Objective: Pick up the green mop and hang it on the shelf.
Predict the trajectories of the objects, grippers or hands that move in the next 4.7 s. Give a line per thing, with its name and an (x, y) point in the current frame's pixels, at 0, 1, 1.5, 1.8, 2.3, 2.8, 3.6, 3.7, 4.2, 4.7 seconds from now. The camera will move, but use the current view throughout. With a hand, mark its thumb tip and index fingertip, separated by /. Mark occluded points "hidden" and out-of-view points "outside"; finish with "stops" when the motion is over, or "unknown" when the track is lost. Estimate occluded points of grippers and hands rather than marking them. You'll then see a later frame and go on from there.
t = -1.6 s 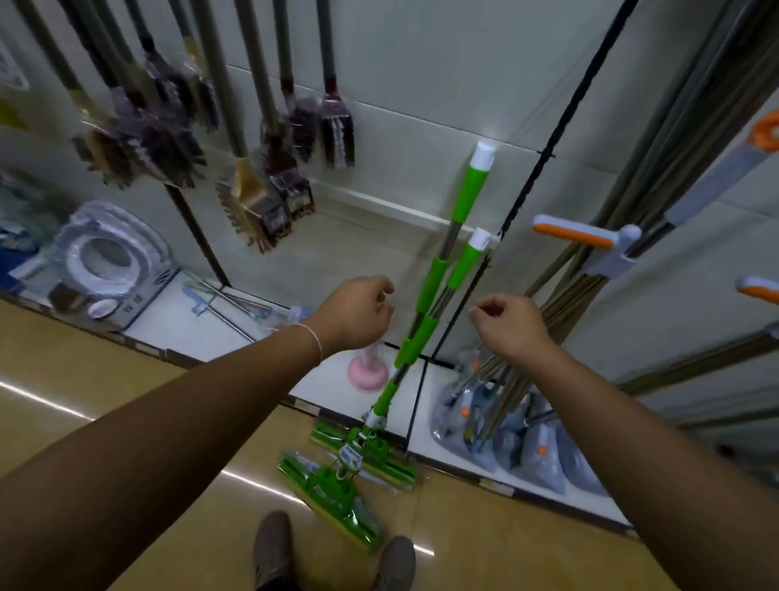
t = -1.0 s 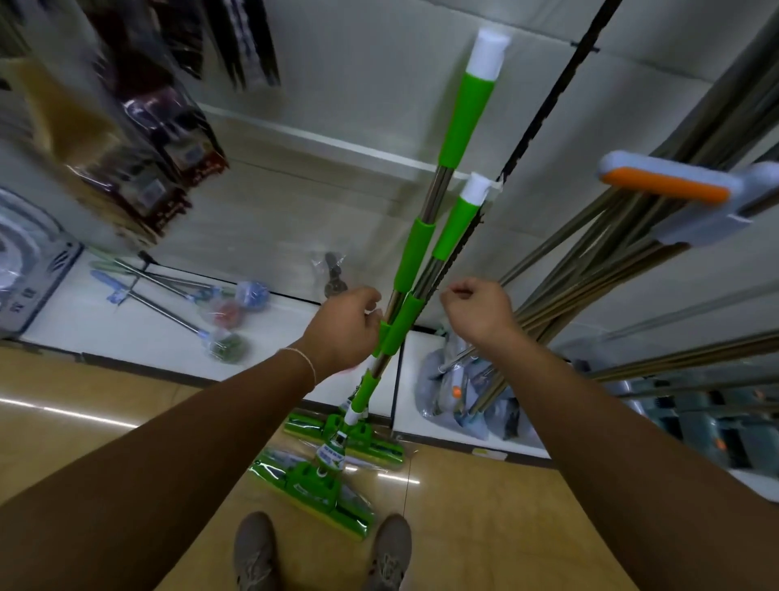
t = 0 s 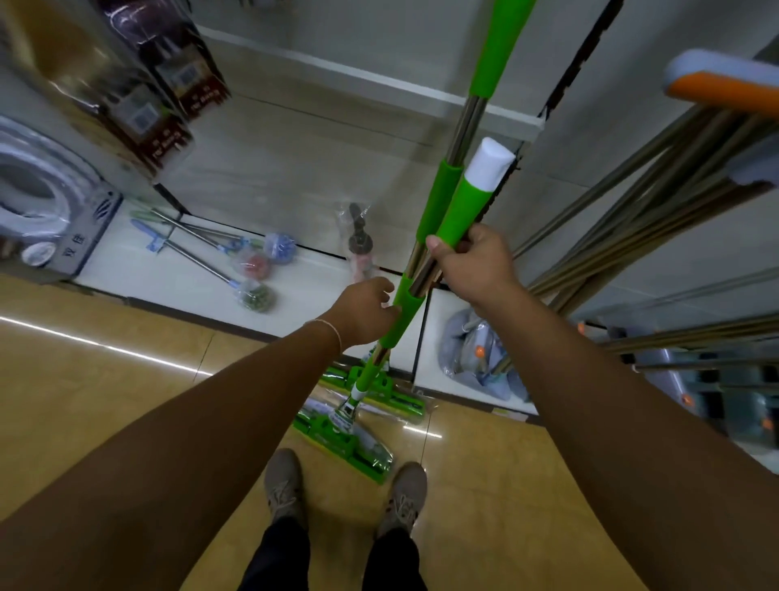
green sponge mop: (389, 338) (315, 490) outside outside hidden hidden hidden hidden hidden hidden
left hand: (399, 308)/(392, 290) (321, 526)/(332, 510) outside unknown
right hand: (429, 239)/(435, 234) (289, 523)/(305, 497) unknown

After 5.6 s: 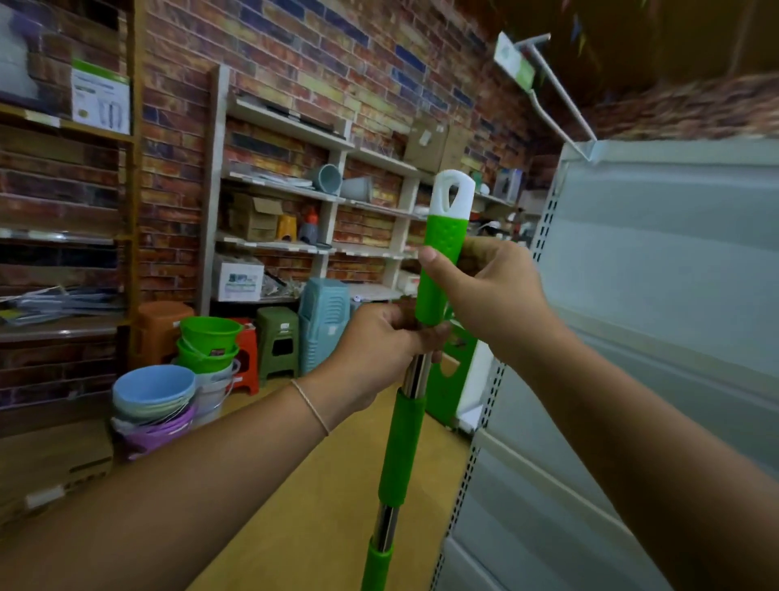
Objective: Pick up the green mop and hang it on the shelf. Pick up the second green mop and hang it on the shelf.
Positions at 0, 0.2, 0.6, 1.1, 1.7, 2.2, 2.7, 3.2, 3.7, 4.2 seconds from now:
green sponge mop: (393, 494) (399, 420) (418, 356) (452, 361) (494, 370) (509, 366) (516, 365) (514, 364) (504, 374) (504, 374)
left hand: (445, 329)/(447, 329) (458, 260)/(456, 268) (489, 203)/(486, 214) (519, 217)/(512, 231) (552, 235)/(546, 246) (565, 239)/(559, 249) (570, 243)/(565, 249) (533, 275)/(537, 272) (561, 300)/(556, 315) outside
right hand: (424, 245)/(426, 256) (438, 182)/(442, 203) (475, 127)/(478, 153) (505, 149)/(507, 167) (538, 177)/(545, 195) (555, 186)/(569, 200) (560, 190)/(573, 203) (560, 221)/(569, 229) (627, 287)/(626, 300) outside

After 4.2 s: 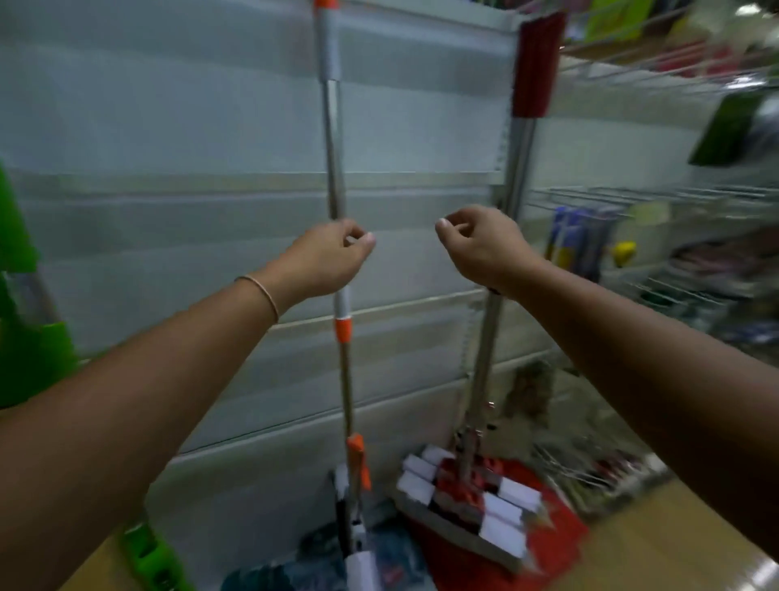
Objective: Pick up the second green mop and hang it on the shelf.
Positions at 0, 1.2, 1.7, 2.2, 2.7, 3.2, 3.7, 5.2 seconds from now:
left hand: (375, 231)/(369, 240) outside outside outside outside outside outside outside
right hand: (438, 218)/(440, 226) outside outside outside outside outside outside outside

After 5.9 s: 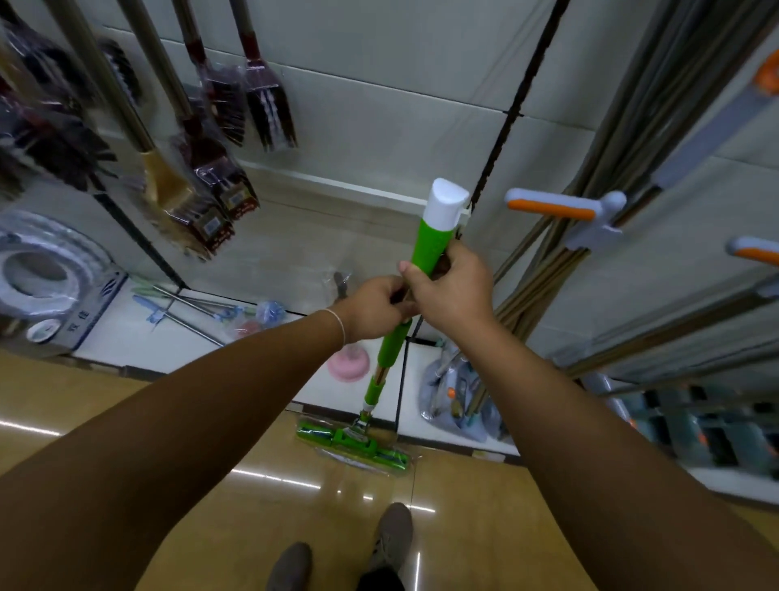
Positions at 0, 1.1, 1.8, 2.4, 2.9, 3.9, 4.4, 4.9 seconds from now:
green sponge mop: (386, 361) (605, 580) outside outside outside hidden hidden hidden
left hand: (416, 306)/(421, 305) outside unknown

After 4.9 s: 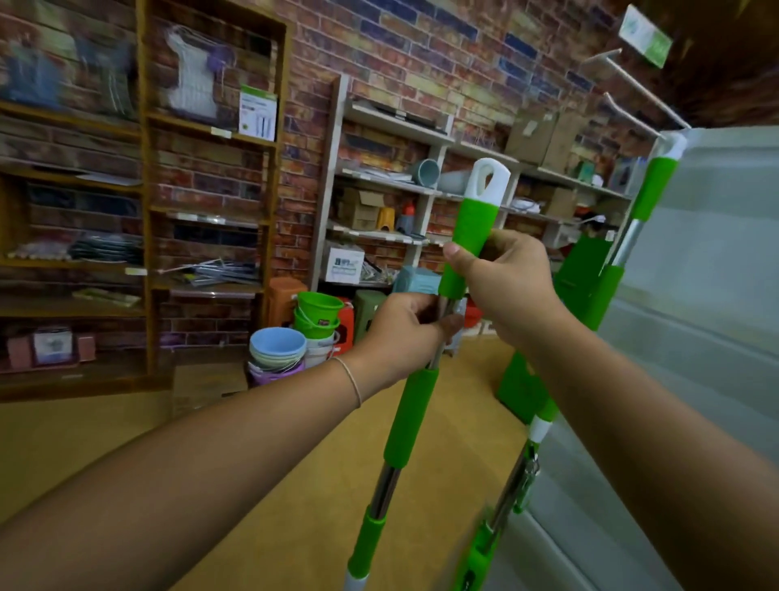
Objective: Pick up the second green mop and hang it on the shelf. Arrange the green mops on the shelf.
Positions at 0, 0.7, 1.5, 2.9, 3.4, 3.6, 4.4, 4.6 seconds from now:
green sponge mop: (397, 458) (461, 318) (500, 298) (549, 313) (548, 313) (551, 317) (557, 326) (563, 329)
left hand: (462, 315)/(464, 315) (534, 229)/(533, 230) (581, 206)/(572, 218) (623, 231)/(609, 247) (620, 235)/(605, 243) (594, 260)/(603, 257) (534, 360)/(541, 347) (527, 377)/(530, 369)
right hand: (447, 239)/(452, 244) (530, 167)/(530, 174) (579, 150)/(584, 153) (622, 185)/(630, 188) (619, 184)/(630, 192) (602, 216)/(612, 223) (559, 348)/(578, 357) (553, 378)/(569, 386)

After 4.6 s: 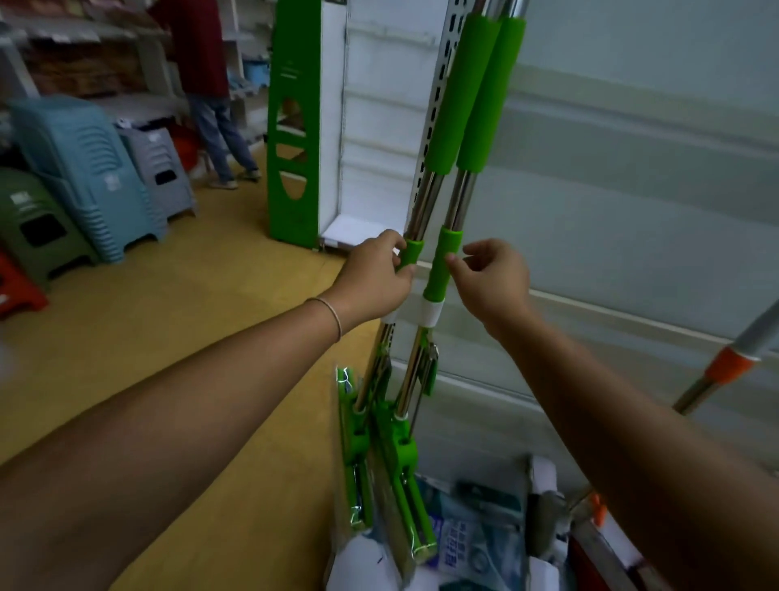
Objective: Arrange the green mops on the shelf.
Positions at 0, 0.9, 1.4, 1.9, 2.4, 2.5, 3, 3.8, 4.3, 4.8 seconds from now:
green sponge mop: (470, 171) (447, 219) (450, 223) (445, 230) (443, 232) (444, 231) (437, 231) (446, 215) (448, 213) (453, 218)
green sponge mop: (438, 168) (407, 226) (407, 230) (397, 234) (366, 234) (362, 233) (362, 231) (362, 231) (366, 234) (371, 237)
left hand: (414, 266)/(407, 248) (400, 338)/(377, 332) (408, 355)/(389, 346) (381, 371)/(375, 361) (335, 383)/(333, 374) (329, 382)/(326, 373) (323, 381)/(322, 372) (317, 374)/(317, 363) (325, 379)/(325, 369) (334, 389)/(333, 378)
right hand: (447, 250)/(463, 249) (410, 346)/(419, 337) (414, 354)/(416, 336) (412, 375)/(415, 346) (401, 382)/(411, 359) (399, 382)/(412, 359) (372, 383)/(401, 368) (379, 327)/(411, 343) (382, 326)/(412, 341) (397, 375)/(423, 348)

